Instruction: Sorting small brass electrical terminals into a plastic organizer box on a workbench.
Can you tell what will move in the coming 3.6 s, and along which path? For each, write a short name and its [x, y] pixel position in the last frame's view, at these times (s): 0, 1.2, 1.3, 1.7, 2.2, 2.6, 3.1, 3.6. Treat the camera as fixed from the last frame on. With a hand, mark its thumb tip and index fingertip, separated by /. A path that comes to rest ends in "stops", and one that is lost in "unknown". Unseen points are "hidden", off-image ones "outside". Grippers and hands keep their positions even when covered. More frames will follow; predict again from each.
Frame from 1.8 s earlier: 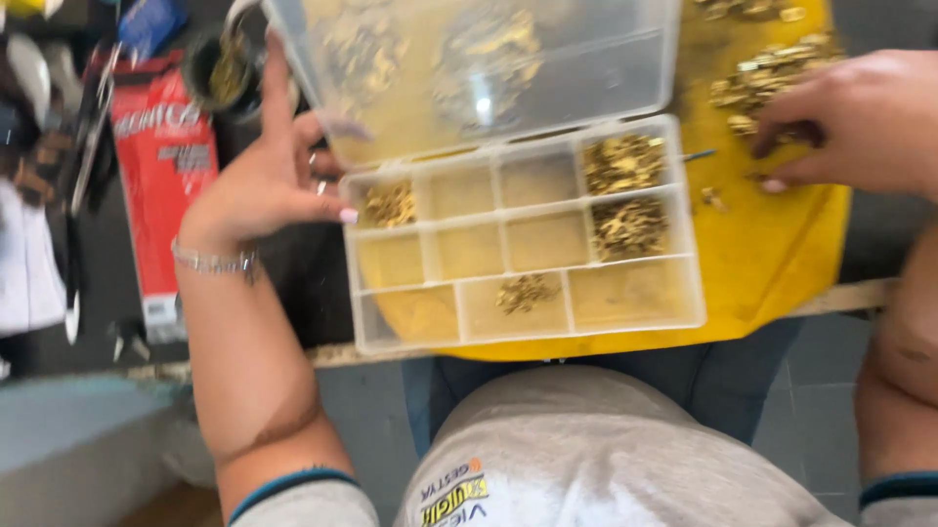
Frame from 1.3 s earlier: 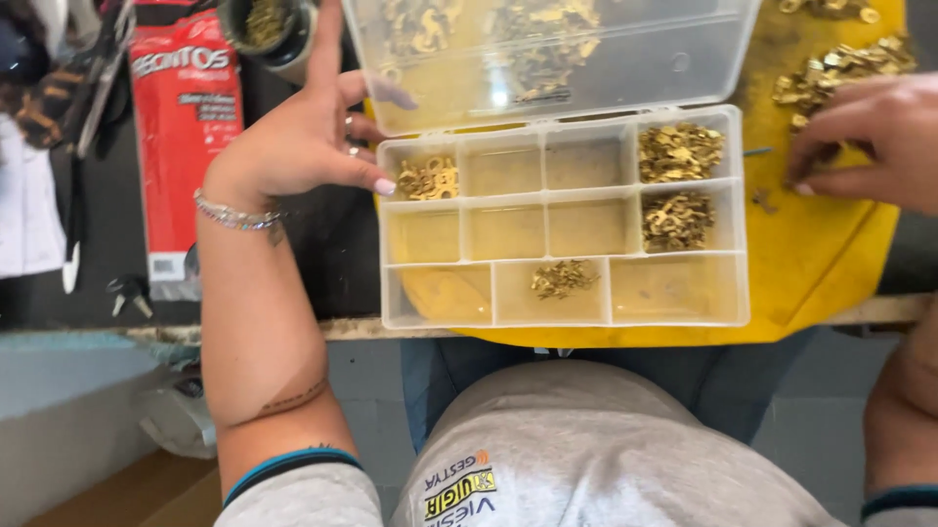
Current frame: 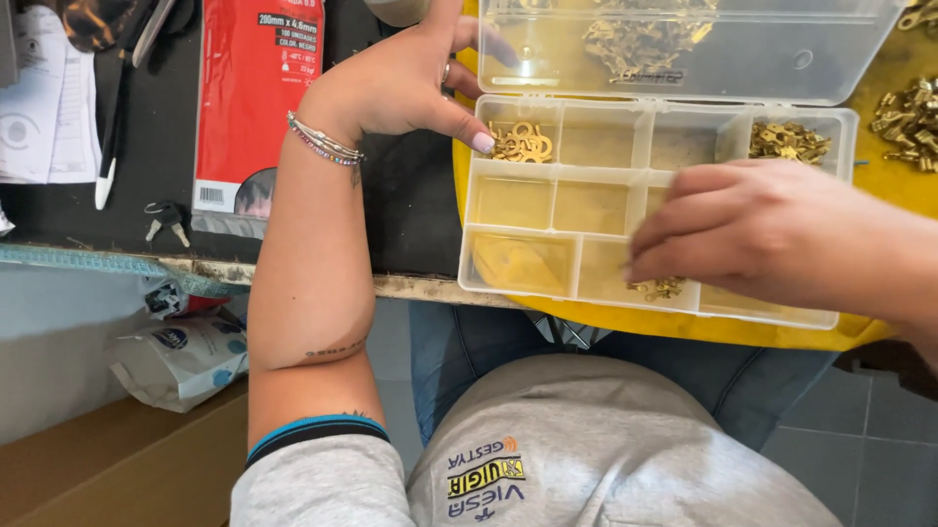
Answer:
left hand: [491, 144]/[504, 41] [492, 148]/[505, 32] [493, 150]/[505, 37] [487, 149]/[504, 26] [488, 142]/outside [488, 140]/outside [491, 141]/outside [495, 140]/outside
right hand: [672, 251]/[636, 277] [612, 278]/[596, 268] [604, 280]/[596, 259] unknown

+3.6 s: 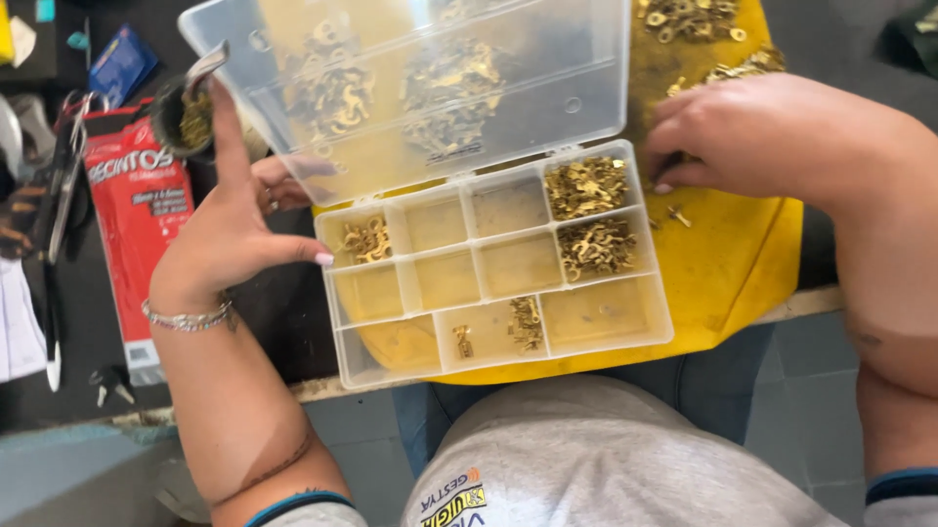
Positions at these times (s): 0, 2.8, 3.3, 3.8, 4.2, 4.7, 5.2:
handful of brass ring terminals: hidden hidden hidden hidden [507, 143] [489, 188] [489, 203]
left hand: [337, 248]/[220, 87] [349, 230]/[261, 87] [355, 228]/[262, 88] [374, 188]/[346, 141] [476, 204]/[442, 125] [452, 213]/[450, 191] [415, 201]/[416, 181]

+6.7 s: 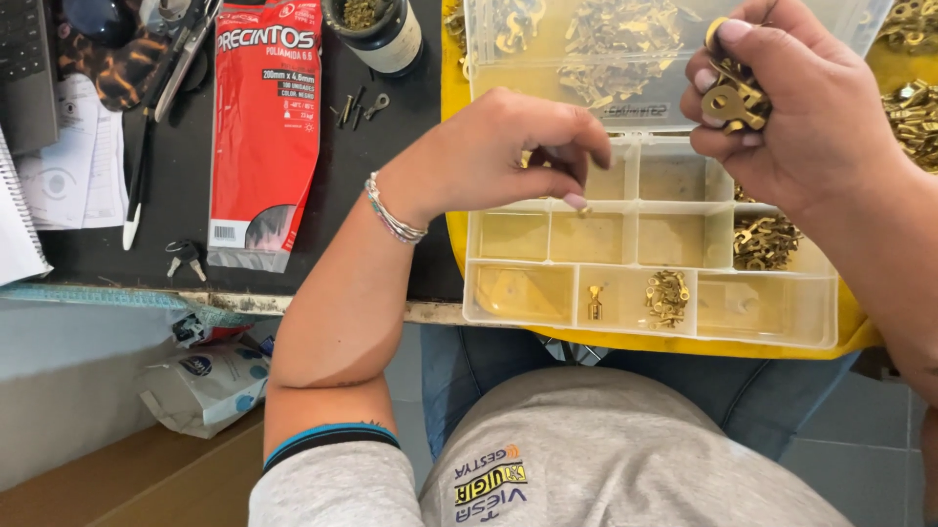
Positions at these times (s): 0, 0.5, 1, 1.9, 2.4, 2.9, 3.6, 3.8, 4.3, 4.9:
handful of brass ring terminals: [733, 91] [722, 96] [693, 148] [680, 160] [671, 152] [662, 159] [661, 167] [660, 167] [658, 172] [657, 183]
brass ring terminal: [583, 209] hidden hidden hidden [488, 241] [488, 241] [488, 241] [488, 241] hidden hidden
brass ring terminal: hidden hidden hidden hidden hidden hidden [645, 160] [556, 216] [488, 230] hidden
left hand: [584, 202]/[599, 170] [487, 223]/[531, 198] [660, 186]/[667, 157] [649, 178]/[664, 172] [559, 214]/[558, 216] [595, 188]/[606, 154] [604, 128]/[633, 134] [556, 160]/[549, 171] [569, 179]/[573, 151] [576, 160]/[544, 176]
right hand: [724, 28]/[738, 40] [714, 36]/[729, 47] [668, 98]/[673, 109] [648, 117]/[656, 119] [649, 110]/[657, 109] [644, 118]/[647, 126] [641, 128]/[642, 139] [640, 127]/[640, 140] [636, 132]/[632, 148] [630, 141]/[614, 159]

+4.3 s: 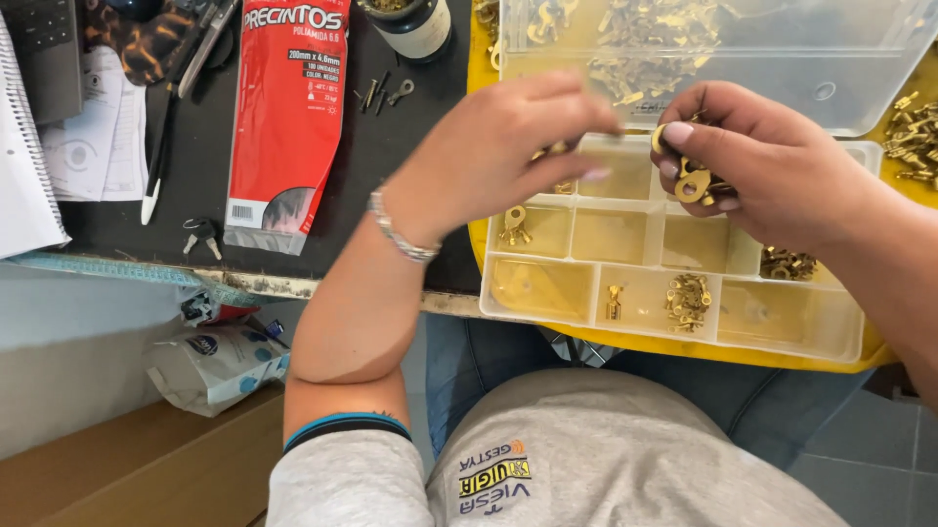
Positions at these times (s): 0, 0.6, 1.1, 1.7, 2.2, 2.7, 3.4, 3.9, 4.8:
handful of brass ring terminals: [690, 170] [688, 181] [689, 183] [692, 184] [706, 182] [696, 174] [704, 188] [702, 190] [697, 185]
brass ring terminal: hidden hidden hidden hidden [692, 184] [542, 238] hidden hidden [547, 242]
left hand: [602, 171]/[608, 142] [612, 152]/[577, 167] [548, 215]/[519, 210] [666, 193]/[680, 163] [671, 177]/[684, 159] [545, 220]/[525, 214] [687, 180]/[689, 168] [667, 173]/[674, 165] [650, 210]/[669, 159]
right hand: [670, 127]/[665, 144] [664, 136]/[645, 155] [665, 126]/[650, 155] [689, 112]/[653, 144] [694, 107]/[653, 153] [693, 99]/[655, 148] [692, 111]/[643, 145] [681, 119]/[639, 159] [686, 121]/[629, 156]

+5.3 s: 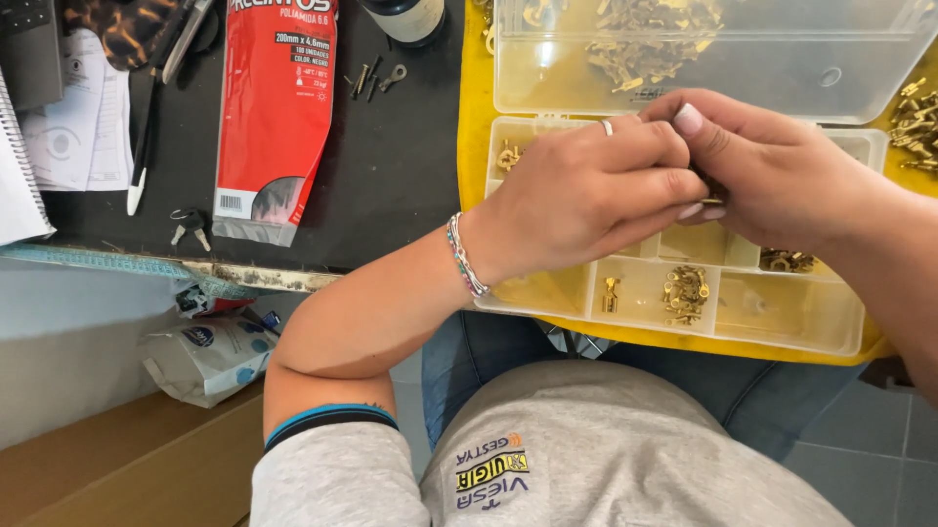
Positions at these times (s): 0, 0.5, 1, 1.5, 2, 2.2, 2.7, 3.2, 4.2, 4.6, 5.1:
handful of brass ring terminals: [709, 190] [696, 159] [690, 168] [698, 174] [702, 168] [708, 164] [711, 161] [708, 163] [702, 180] [706, 177] [711, 164]
brass ring terminal: hidden hidden hidden [686, 181] [685, 172] [693, 164] [587, 222] hidden hidden hidden hidden
left hand: [698, 203]/[696, 188] [597, 204]/[589, 197] [594, 196]/[586, 164] [650, 163]/[665, 147] [649, 137]/[659, 142] [644, 131]/[650, 136] [572, 196]/[576, 193] [627, 183]/[613, 169] [669, 146]/[647, 151] [662, 132]/[654, 142] [601, 130]/[601, 117]
right hand: [684, 112]/[638, 140] [687, 97]/[645, 137] [686, 103]/[631, 141] [695, 98]/[629, 128] [685, 108]/[632, 125] [685, 121]/[638, 121] [686, 130]/[645, 122] [688, 126]/[639, 119] [693, 128]/[618, 117] [707, 120]/[615, 120] [709, 93]/[625, 108]

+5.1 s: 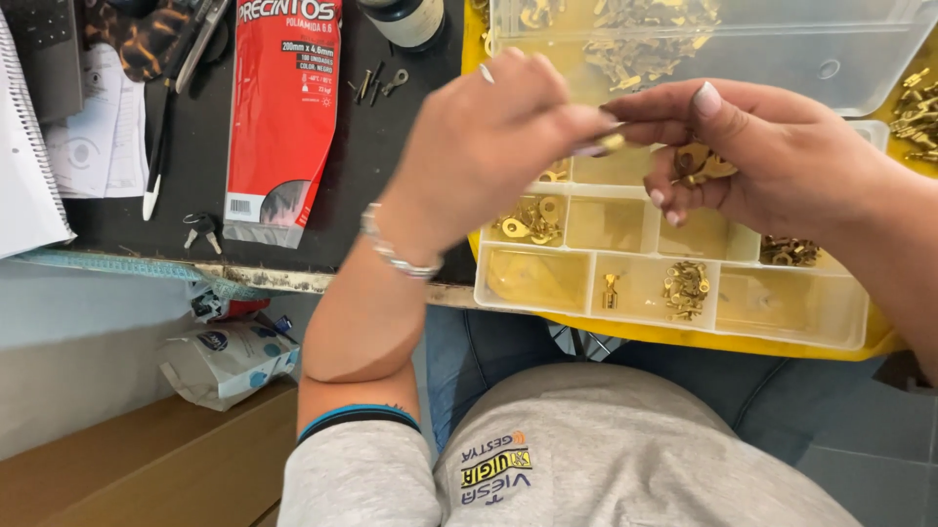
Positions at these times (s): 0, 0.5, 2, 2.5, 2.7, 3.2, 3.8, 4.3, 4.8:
handful of brass ring terminals: [703, 164] [697, 166] [664, 182] [667, 167] [689, 186] [688, 190] [687, 193] hidden hidden
brass ring terminal: [610, 142] [543, 221] hidden hidden hidden hidden hidden hidden hidden
brass ring terminal: hidden hidden [654, 187] [528, 206] [525, 229] hidden hidden hidden hidden
left hand: [592, 134]/[591, 121] [551, 247]/[538, 207] [644, 180]/[657, 151] [528, 206]/[528, 202] [550, 217]/[549, 193] [643, 166]/[625, 168] [520, 214]/[495, 213] [653, 219]/[698, 197] [604, 190]/[596, 178]
right hand: [698, 95]/[619, 111] [692, 93]/[622, 120] [671, 201]/[601, 106] [661, 135]/[608, 109] [659, 132]/[599, 128] [658, 151]/[595, 138] [668, 133]/[599, 147] [727, 179]/[609, 83] [714, 178]/[610, 99]

